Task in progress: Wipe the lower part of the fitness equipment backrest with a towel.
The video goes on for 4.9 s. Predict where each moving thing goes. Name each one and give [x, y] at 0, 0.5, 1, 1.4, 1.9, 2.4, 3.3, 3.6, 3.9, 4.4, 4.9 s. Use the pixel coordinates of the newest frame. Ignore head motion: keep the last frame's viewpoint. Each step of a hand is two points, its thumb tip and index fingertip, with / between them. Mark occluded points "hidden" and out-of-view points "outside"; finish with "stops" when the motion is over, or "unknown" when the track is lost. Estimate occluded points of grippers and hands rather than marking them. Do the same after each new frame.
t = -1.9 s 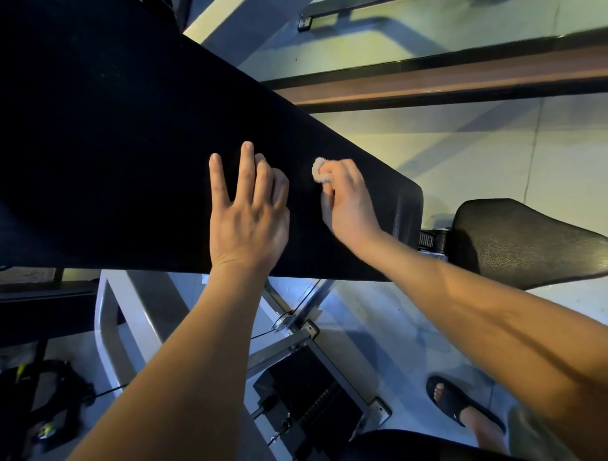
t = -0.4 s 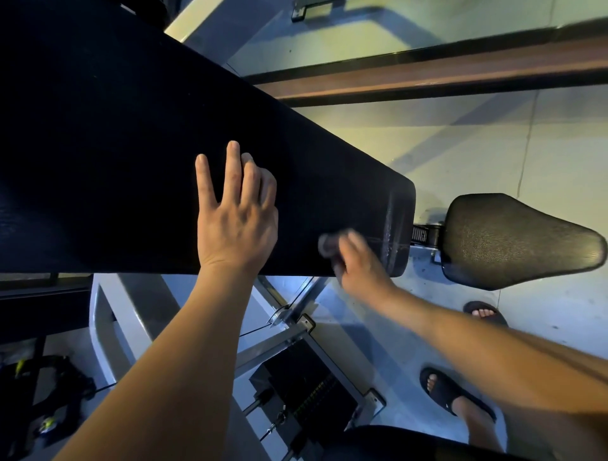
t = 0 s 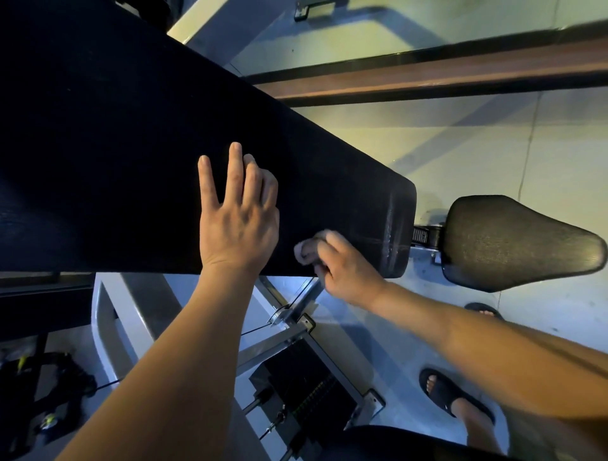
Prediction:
small light-colored towel: [305, 251] [341, 263] [436, 310] outside outside outside [558, 272] [482, 284] [395, 275] [309, 312] [280, 285]
left hand: [268, 202]/[255, 172] [280, 215]/[270, 184] [387, 338]/[394, 325] outside/[547, 420] outside outside [570, 299]/[572, 294] [469, 277]/[457, 284] [386, 281]/[382, 279] [310, 315]/[297, 308] [293, 288]/[280, 276]
right hand: [322, 261]/[314, 253] [350, 274]/[342, 269] [438, 293]/[431, 295] [586, 383]/[588, 378] outside outside [507, 247]/[530, 262] [426, 274]/[442, 261] [325, 236]/[326, 234] [292, 243]/[264, 280] [289, 244]/[262, 284]

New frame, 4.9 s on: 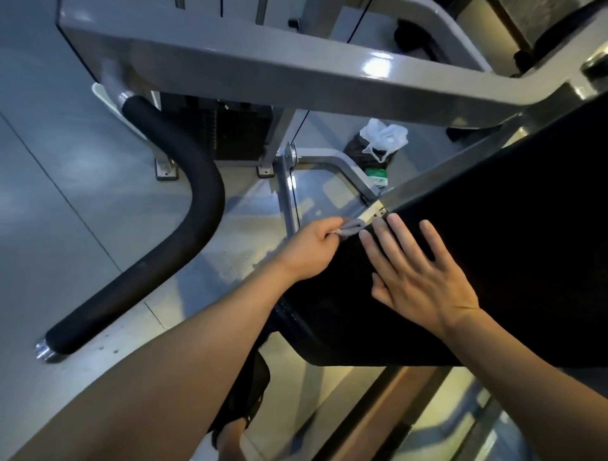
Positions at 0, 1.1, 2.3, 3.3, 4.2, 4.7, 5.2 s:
small light-colored towel: [349, 228] [343, 239] [346, 234] [319, 252] [300, 255] stops
left hand: [337, 235]/[357, 234] [327, 252]/[344, 235] [335, 246]/[354, 229] [316, 252]/[326, 238] [295, 261]/[311, 252] [299, 260]/[312, 251] [296, 272]/[312, 256]
right hand: [379, 270]/[371, 224] [378, 268]/[377, 227] [381, 267]/[377, 227] [355, 265]/[359, 226] stops

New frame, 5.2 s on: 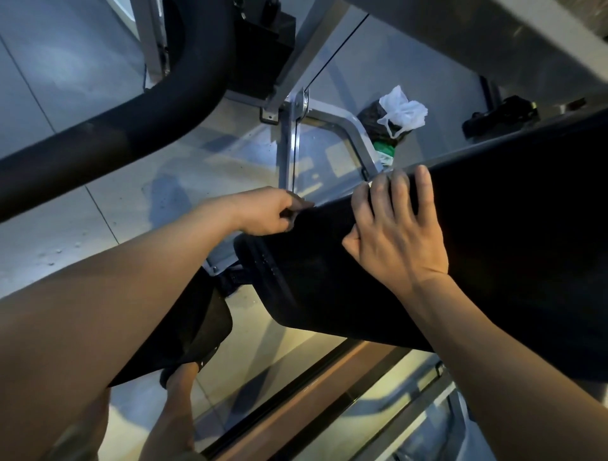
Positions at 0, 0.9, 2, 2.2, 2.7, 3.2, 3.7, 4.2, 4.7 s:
small light-colored towel: [299, 208] [301, 207] [253, 224] [231, 237] [251, 222] [287, 209] [278, 215] [308, 197] [310, 211]
left hand: [290, 221]/[311, 208] [287, 214]/[305, 210] [245, 234]/[259, 226] [221, 239]/[232, 239] [248, 226]/[259, 219] [275, 213]/[295, 204] [266, 226]/[277, 223] [300, 204]/[309, 187] [306, 225]/[319, 195]
right hand: [364, 221]/[383, 188] [329, 222]/[347, 204] [322, 214]/[345, 202] [324, 213]/[347, 200] [323, 213]/[343, 203] [324, 214]/[345, 207] [322, 216]/[346, 212] [402, 260]/[404, 212] [401, 260]/[404, 210]

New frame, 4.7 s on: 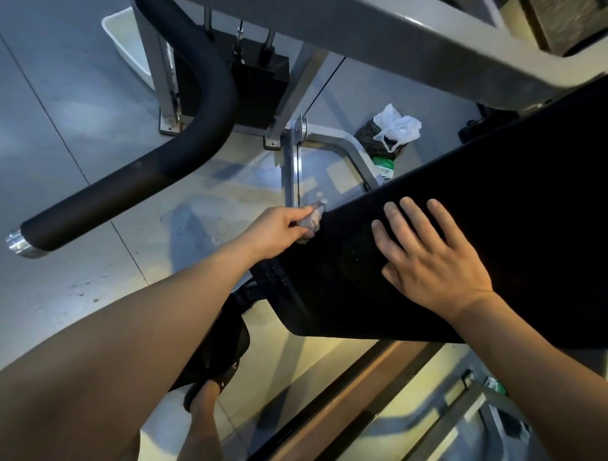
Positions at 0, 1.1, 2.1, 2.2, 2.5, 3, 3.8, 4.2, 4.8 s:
small light-colored towel: [311, 221] [334, 217] [377, 402] [369, 378] [408, 362] [569, 283] [487, 260] [450, 345] [474, 374]
left hand: [308, 234]/[317, 207] [323, 220]/[337, 217] [371, 401]/[384, 390] [368, 375]/[374, 364] [397, 361]/[406, 349] [398, 305]/[404, 313] [357, 242]/[368, 249] [446, 317]/[465, 292] [536, 373]/[586, 374]
right hand: [393, 255]/[390, 211] [388, 259]/[388, 219] [436, 346]/[400, 346] [424, 352]/[395, 355] [408, 354]/[404, 356] [550, 312]/[569, 300] [465, 272]/[470, 259] [440, 356]/[459, 344] [473, 382]/[483, 373]

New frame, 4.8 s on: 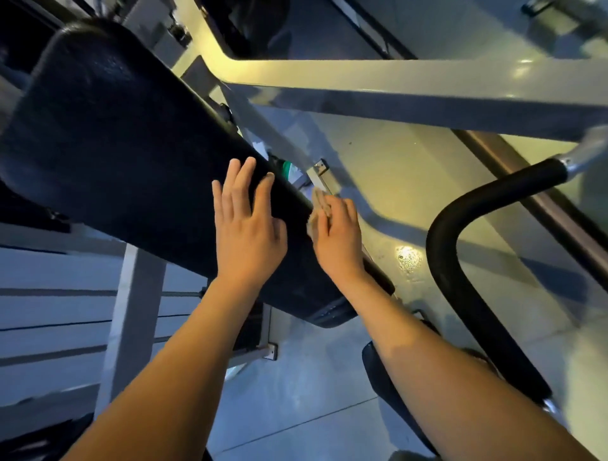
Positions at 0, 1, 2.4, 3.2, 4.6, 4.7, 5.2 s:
small light-colored towel: [318, 211] [351, 236] [358, 241] [384, 270] [370, 274] [380, 276] [345, 277]
left hand: [265, 215]/[263, 176] [322, 193]/[300, 199] [334, 210]/[311, 220] [332, 206]/[317, 219] [332, 211]/[315, 225] stops
right hand: [323, 213]/[322, 199] [360, 240]/[350, 240] [362, 248]/[356, 244] [385, 263]/[379, 266] [377, 278]/[382, 278] [386, 278]/[392, 277] [344, 284]/[347, 274]

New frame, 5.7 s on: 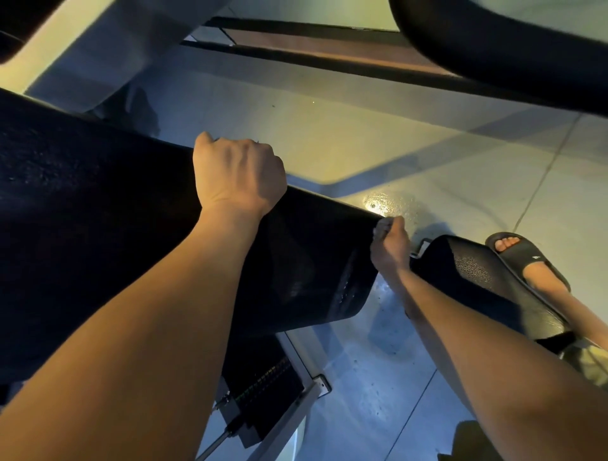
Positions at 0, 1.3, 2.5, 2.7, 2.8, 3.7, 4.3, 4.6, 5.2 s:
small light-colored towel: [382, 228] [391, 291] [241, 320] [288, 354] [302, 336] [322, 280] [344, 285] [296, 325] [342, 322]
left hand: [257, 151]/[251, 184] [226, 263]/[220, 229] [185, 277]/[171, 224] [195, 278]/[179, 226] [224, 281]/[223, 235] [252, 280]/[254, 231] [252, 276]/[254, 231] [281, 293]/[295, 251] [309, 304]/[323, 268]
right hand: [381, 225]/[378, 226] [381, 280]/[388, 286] [251, 335]/[249, 329] [285, 363]/[293, 355] [301, 346]/[308, 332] [324, 288]/[321, 277] [343, 307]/[345, 295] [294, 336]/[286, 327] [341, 326]/[335, 326]

